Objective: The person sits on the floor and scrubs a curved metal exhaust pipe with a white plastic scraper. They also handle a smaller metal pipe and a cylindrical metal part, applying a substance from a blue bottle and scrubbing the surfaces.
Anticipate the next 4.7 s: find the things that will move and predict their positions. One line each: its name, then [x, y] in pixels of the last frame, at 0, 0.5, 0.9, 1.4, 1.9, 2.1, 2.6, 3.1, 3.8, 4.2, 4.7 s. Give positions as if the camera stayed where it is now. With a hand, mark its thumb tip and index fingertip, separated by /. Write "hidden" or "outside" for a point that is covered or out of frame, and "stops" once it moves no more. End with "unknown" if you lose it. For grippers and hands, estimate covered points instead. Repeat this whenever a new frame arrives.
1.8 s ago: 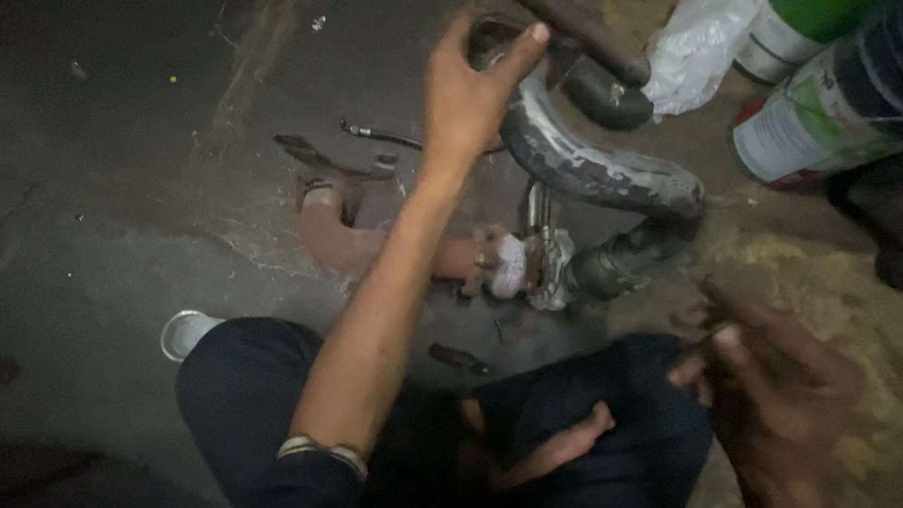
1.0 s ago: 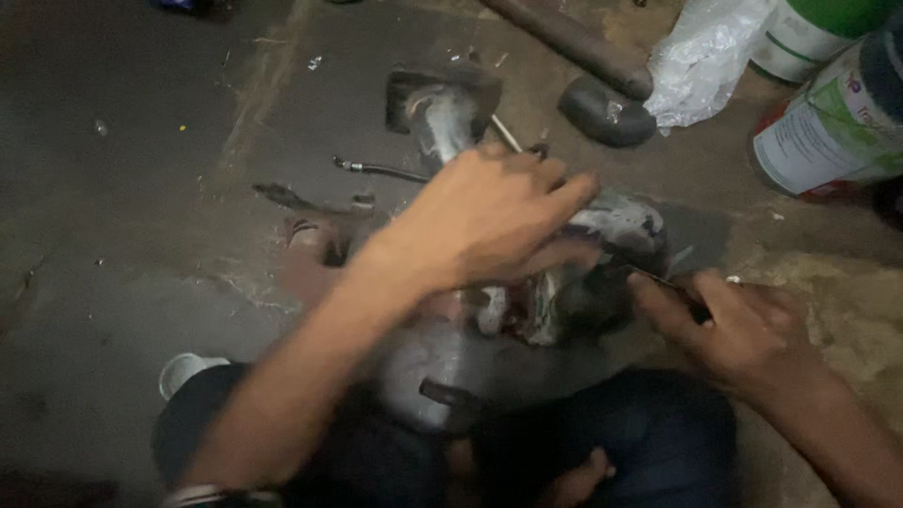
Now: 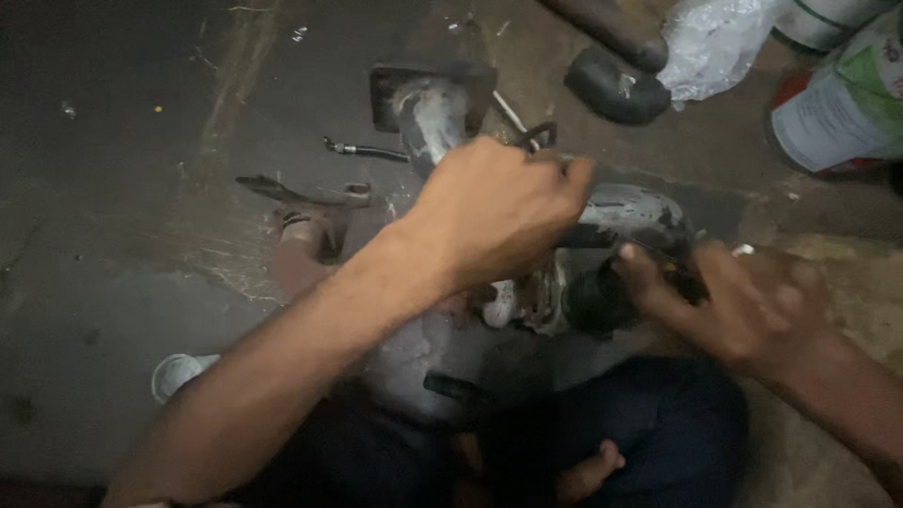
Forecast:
curved metal exhaust pipe assembly: [587, 216] [594, 204] [622, 206] [588, 203] [583, 213] [578, 203] [563, 189] [574, 207] [603, 238] [607, 255] [618, 223]
white scraper blade: [674, 274] [696, 255] [733, 260] [638, 253] [707, 300] [709, 334] [652, 346] [597, 357] [612, 333] [609, 339] [590, 349]
left hand: [548, 202]/[554, 178] [549, 196]/[560, 164] [556, 195]/[577, 160] [542, 208]/[551, 167] [535, 199]/[563, 156] [547, 217]/[550, 167] [522, 228]/[522, 160] [521, 229]/[550, 161] [533, 242]/[564, 196] [540, 251]/[563, 223] [554, 257]/[592, 177]
right hand: [655, 279]/[630, 260] [685, 262]/[643, 235] [649, 270]/[614, 246] [629, 272]/[611, 251] [695, 315]/[684, 296] [678, 339]/[693, 312] [668, 334]/[645, 322] [624, 350]/[585, 354] [617, 334]/[597, 330] [617, 348]/[598, 345] [602, 358]/[578, 349]

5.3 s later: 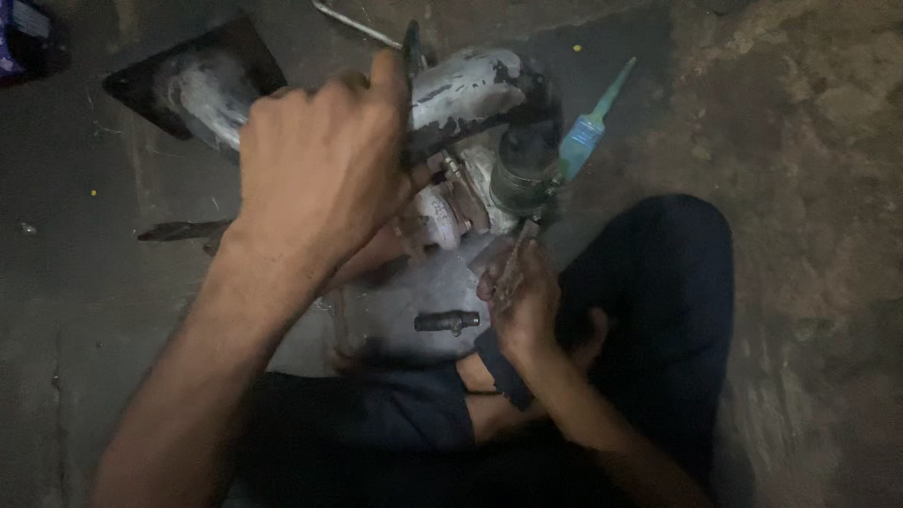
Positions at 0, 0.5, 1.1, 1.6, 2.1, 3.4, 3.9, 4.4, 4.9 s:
curved metal exhaust pipe assembly: [430, 107] [445, 124] [448, 133] [456, 130] [470, 126] [449, 81] [443, 79] [441, 80] [442, 88]
white scraper blade: [516, 257] [544, 229] [551, 223] [554, 206] [554, 184] hidden hidden hidden hidden
left hand: [415, 162]/[371, 69] [409, 175]/[390, 84] [399, 167]/[394, 99] [394, 164]/[391, 113] [411, 152]/[403, 117] [406, 125]/[392, 55] [391, 123]/[379, 27] [391, 114]/[377, 25] [396, 126]/[375, 6]
right hand: [532, 245]/[511, 240] [547, 218]/[520, 218] [550, 216]/[526, 217] [540, 215]/[532, 215] [547, 205]/[561, 199] [567, 190]/[549, 180] [553, 194]/[536, 190] [551, 203]/[538, 193] [558, 193]/[540, 188]

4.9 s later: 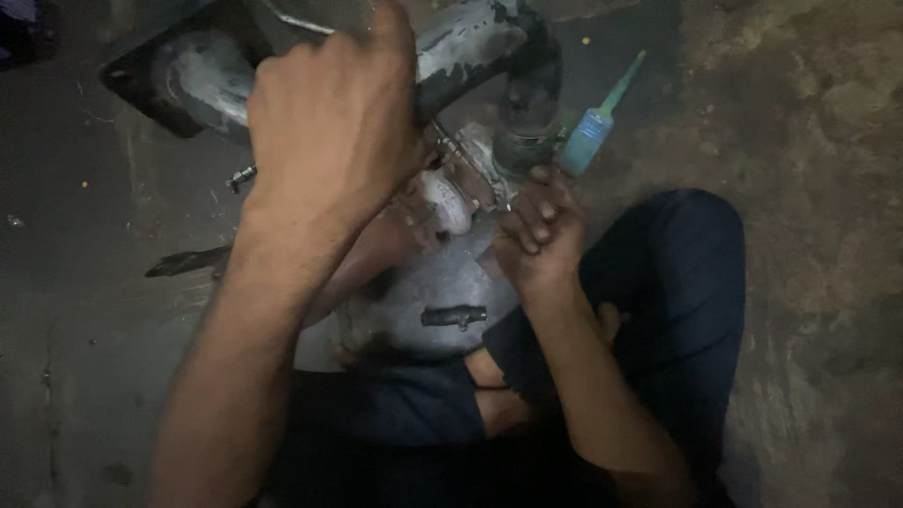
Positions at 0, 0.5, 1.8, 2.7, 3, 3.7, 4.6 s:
curved metal exhaust pipe assembly: [435, 63] [432, 59] [432, 57] [434, 53] [438, 50] [435, 55] [419, 53]
white scraper blade: hidden hidden [611, 174] [600, 146] [605, 139] [603, 140] [627, 115]
left hand: [390, 106]/outside [385, 107]/outside [386, 111]/outside [406, 111]/[375, 12] [405, 115]/[379, 35] [388, 103]/[375, 34] [372, 104]/[358, 24]
right hand: [557, 177]/[538, 172] [549, 160]/[533, 172] [580, 170]/[574, 178] [563, 152]/[566, 158] [556, 142]/[565, 152] [553, 147]/[570, 156] [571, 129]/[575, 135]

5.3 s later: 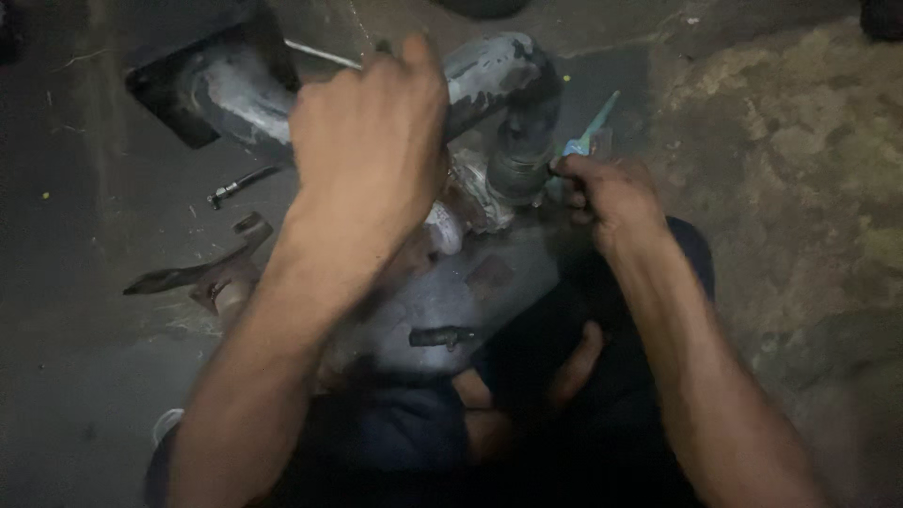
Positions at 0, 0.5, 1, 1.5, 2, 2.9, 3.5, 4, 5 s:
curved metal exhaust pipe assembly: [460, 85] [458, 82] [456, 87] [461, 79] [461, 79] [431, 105] [426, 115] [399, 106] [429, 110]
white scraper blade: [601, 147] [593, 145] [593, 154] [605, 146] [601, 142] [525, 248] stops
left hand: [403, 127]/[400, 66] [402, 125]/[398, 72] [410, 132]/[401, 78] [408, 133]/[399, 75] [412, 132]/[401, 76] [404, 164]/[383, 78] [406, 157]/[377, 106] [388, 147]/[358, 93] [396, 269]/[380, 232]
right hand: [561, 164]/[569, 173] [558, 160]/[551, 174] [553, 167]/[565, 177] [563, 166]/[567, 175] [568, 163]/[568, 167] [525, 207]/[522, 147] [484, 188]/[502, 140] [490, 202]/[519, 115] [302, 226]/[298, 151]

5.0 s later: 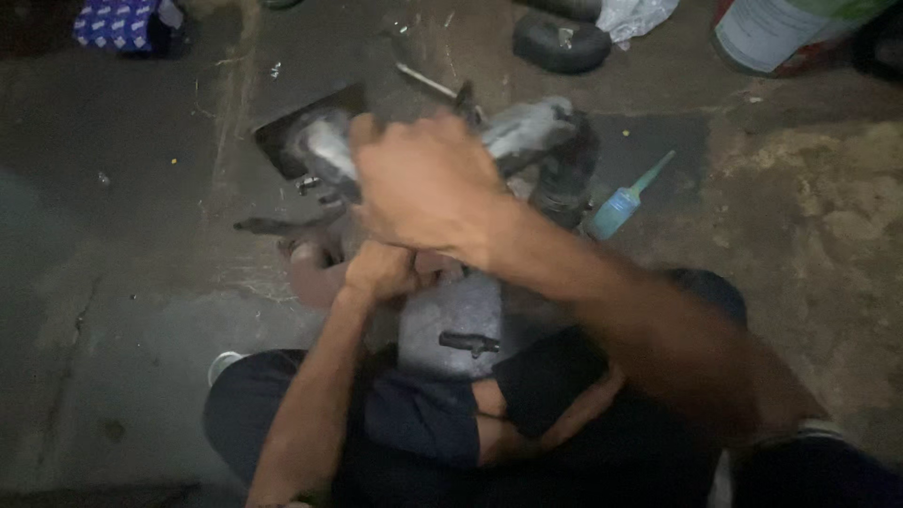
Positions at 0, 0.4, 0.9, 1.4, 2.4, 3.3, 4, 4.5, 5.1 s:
curved metal exhaust pipe assembly: [501, 141] [468, 196] [468, 161] [498, 223] [536, 175] [536, 171] [540, 178] [508, 159] [574, 186]
left hand: [430, 272]/[425, 235] [412, 268]/[409, 236] [418, 267]/[414, 247] [420, 262]/[409, 252] [593, 296]/[561, 221] [569, 307]/[551, 233] [572, 313]/[561, 242] [573, 286]/[550, 222] [577, 300]/[569, 246]
right hand: [372, 212]/[387, 150] [414, 239]/[453, 172] [443, 208]/[462, 132] [474, 284]/[483, 186] [407, 149]/[464, 116] [433, 169]/[459, 144] [446, 149]/[465, 151] [388, 179]/[419, 167] [490, 199]/[515, 181]

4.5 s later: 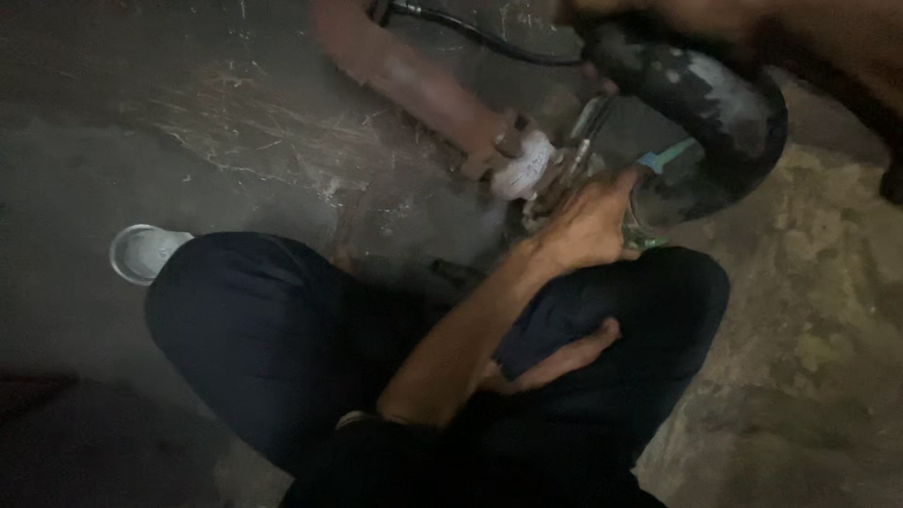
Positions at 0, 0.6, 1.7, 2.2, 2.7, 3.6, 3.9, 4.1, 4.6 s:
curved metal exhaust pipe assembly: [684, 87] [728, 151] [703, 150] [727, 199] [655, 161] [632, 116] outside outside outside
left hand: [637, 250]/[637, 176] [626, 263]/[639, 206] [369, 18]/[343, 29] unknown
right hand: [565, 44]/[583, 47] [691, 132]/[685, 118] [681, 227]/[680, 172] [699, 264]/[679, 213] [632, 137]/[645, 129] [822, 30]/outside [795, 18]/outside [688, 186]/[689, 188] [577, 221]/[602, 219]

